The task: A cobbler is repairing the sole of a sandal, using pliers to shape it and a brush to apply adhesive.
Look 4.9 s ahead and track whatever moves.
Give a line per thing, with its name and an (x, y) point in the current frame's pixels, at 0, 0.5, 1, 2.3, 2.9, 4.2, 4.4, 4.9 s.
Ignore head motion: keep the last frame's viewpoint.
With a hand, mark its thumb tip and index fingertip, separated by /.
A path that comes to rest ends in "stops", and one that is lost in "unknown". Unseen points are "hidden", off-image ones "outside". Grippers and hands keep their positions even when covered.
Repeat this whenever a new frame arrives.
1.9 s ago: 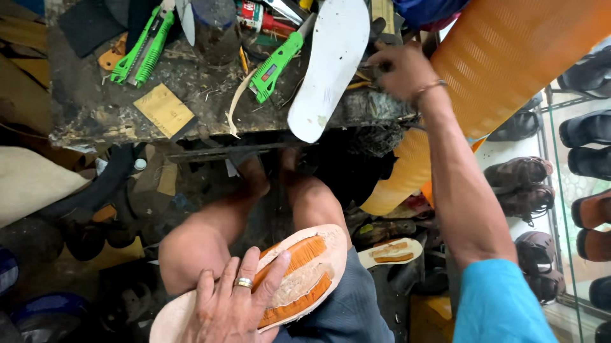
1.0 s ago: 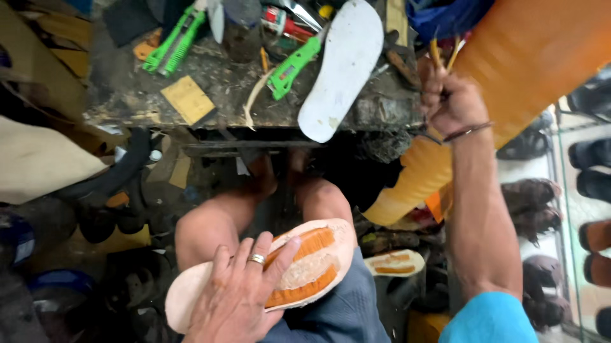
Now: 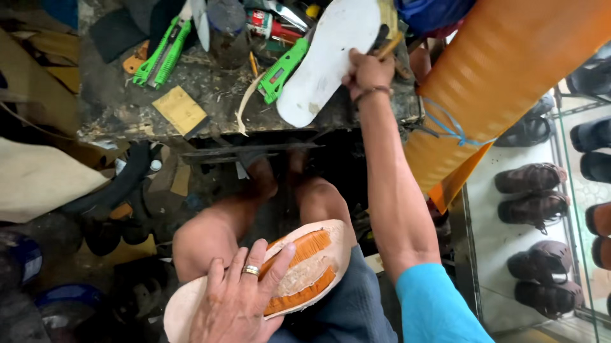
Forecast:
orange leather sandal on a shoe last: (260, 281) (261, 280) (273, 274) (288, 289) (284, 297) stops
yellow-handled pliers: (380, 55) (420, 59) (385, 218) (397, 245) (349, 247) (370, 212) (395, 217) (343, 240)
white sole cutout: (329, 57) (305, 105) stops
left hand: (283, 310)/(289, 245) (279, 314)/(289, 243) (294, 305)/(286, 234) (334, 334)/(317, 259) (275, 271)/(284, 260) (282, 285)/(288, 273) (288, 287)/(295, 272) (290, 271)/(292, 268)
right hand: (352, 50)/(370, 54) (389, 52)/(409, 61) (429, 197)/(382, 212) (475, 200)/(438, 204) (412, 225)/(359, 228) (410, 153)/(392, 180) (457, 176)/(428, 185) (430, 200)/(376, 219)

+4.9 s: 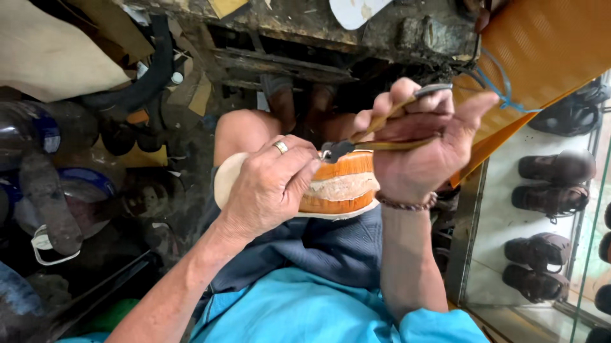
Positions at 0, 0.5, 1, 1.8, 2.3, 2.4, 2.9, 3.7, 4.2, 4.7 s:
orange leather sandal on a shoe last: (301, 184) (303, 187) (297, 187) (294, 190) (287, 186) (288, 195) (295, 194) (298, 194) (296, 193) (305, 196)
yellow-handled pliers: (380, 131) (346, 150) (302, 170) (294, 168) (291, 174) (290, 173) (317, 161) (290, 176) (390, 141) (395, 116)
left hand: (315, 159)/(315, 162) (289, 148)/(298, 146) (247, 144)/(271, 143) (231, 145)/(257, 151) (222, 168)/(232, 155) (236, 164)/(240, 157) (251, 157)/(248, 162) (258, 165)/(258, 168) (248, 172)/(251, 182) (323, 146)/(328, 144)
right hand: (490, 101)/(428, 105) (419, 147)/(352, 141) (346, 202)/(301, 172) (339, 189)/(303, 166) (310, 202)/(311, 179) (317, 183)/(317, 170) (418, 163)/(346, 141) (320, 197)/(322, 187) (451, 95)/(423, 118) (524, 79)/(443, 70)

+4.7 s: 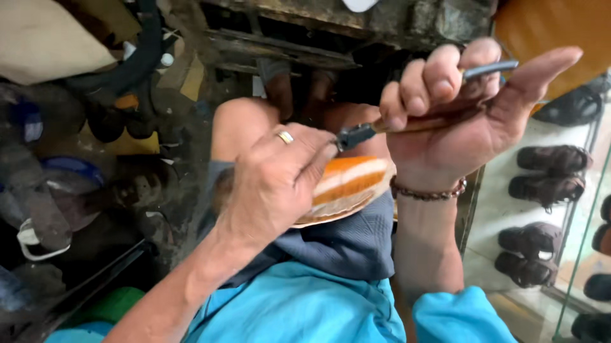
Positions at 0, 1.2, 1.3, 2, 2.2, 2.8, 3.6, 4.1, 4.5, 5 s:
orange leather sandal on a shoe last: (305, 192) (302, 208) (302, 208) (313, 207) (291, 214) (290, 175) (291, 173) (294, 177) (302, 175) (307, 177)
yellow-handled pliers: (411, 114) (448, 127) (449, 140) (471, 196) (471, 206) (447, 187) (425, 166) (443, 167) (417, 151) (378, 204)
left hand: (329, 145)/(335, 142) outside outside (383, 124)/(362, 120) (329, 252)/(352, 227) (330, 215)/(372, 147) (322, 215)/(366, 146) (362, 231)/(373, 154) (346, 165)/(354, 154) (310, 135)/(314, 136)
right hand: (561, 78)/(471, 66) (529, 108)/(487, 120) (539, 124)/(491, 131) (582, 206)/(522, 183) (573, 227)/(496, 197) (528, 212)/(464, 186) (504, 138)/(464, 157) (525, 145)/(492, 156) (540, 137)/(462, 136) (461, 237)/(388, 205)

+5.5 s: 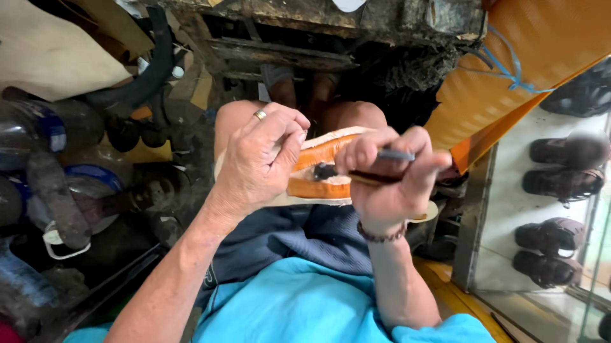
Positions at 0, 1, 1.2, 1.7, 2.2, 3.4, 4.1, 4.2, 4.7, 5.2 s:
orange leather sandal on a shoe last: (304, 170) (308, 172) (309, 172) (307, 172) (309, 180) (311, 171) (309, 169) (305, 167) (308, 168) (317, 167)
yellow-handled pliers: (361, 171) (374, 173) (355, 181) (346, 187) (359, 175) (357, 176) (391, 140) (385, 139) (363, 120) (351, 133)
left hand: (298, 129)/(303, 129) (303, 131)/(305, 142) (304, 130)/(304, 141) (302, 129)/(303, 137) (298, 130)/(302, 141) (309, 135)/(311, 142) (331, 150)/(333, 152) (326, 145)/(328, 148) (313, 135)/(307, 143) outside
right hand: (445, 157)/(396, 156) (473, 174)/(401, 166) (435, 210)/(375, 178) (397, 198)/(369, 187) (437, 132)/(398, 150) (423, 168)/(372, 154) (491, 90)/(445, 101) (485, 89)/(443, 100) (431, 85)/(397, 70) (422, 93)/(390, 82)

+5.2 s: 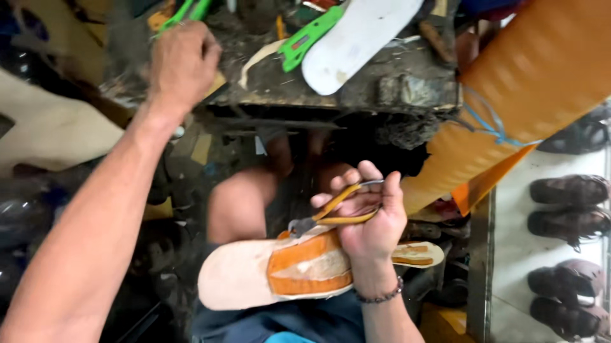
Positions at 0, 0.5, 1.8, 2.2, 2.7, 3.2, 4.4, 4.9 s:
orange leather sandal on a shoe last: (284, 271) (284, 271) (284, 271) (304, 271) (299, 274) (307, 276) (258, 320) (195, 266)
yellow-handled pliers: (334, 210) (359, 211) (393, 51) (397, 49) (401, 46) stops
white sole cutout: (361, 34) (361, 34) (361, 34) (372, 37) (364, 37) (367, 23) stops
left hand: (210, 42)/(209, 52) (218, 66)/(213, 73) (211, 49)/(224, 47) (271, 256)/(279, 242) (290, 290)/(302, 251) (318, 322)/(329, 240) (250, 307)/(288, 249) (203, 258)/(195, 220)
right hand: (397, 176)/(365, 168) (434, 170)/(400, 167) (409, 23)/(413, 22) (395, 38)/(403, 28) (352, 75)/(374, 51) (446, 127)/(464, 117) (305, 38)/(329, 43) outside

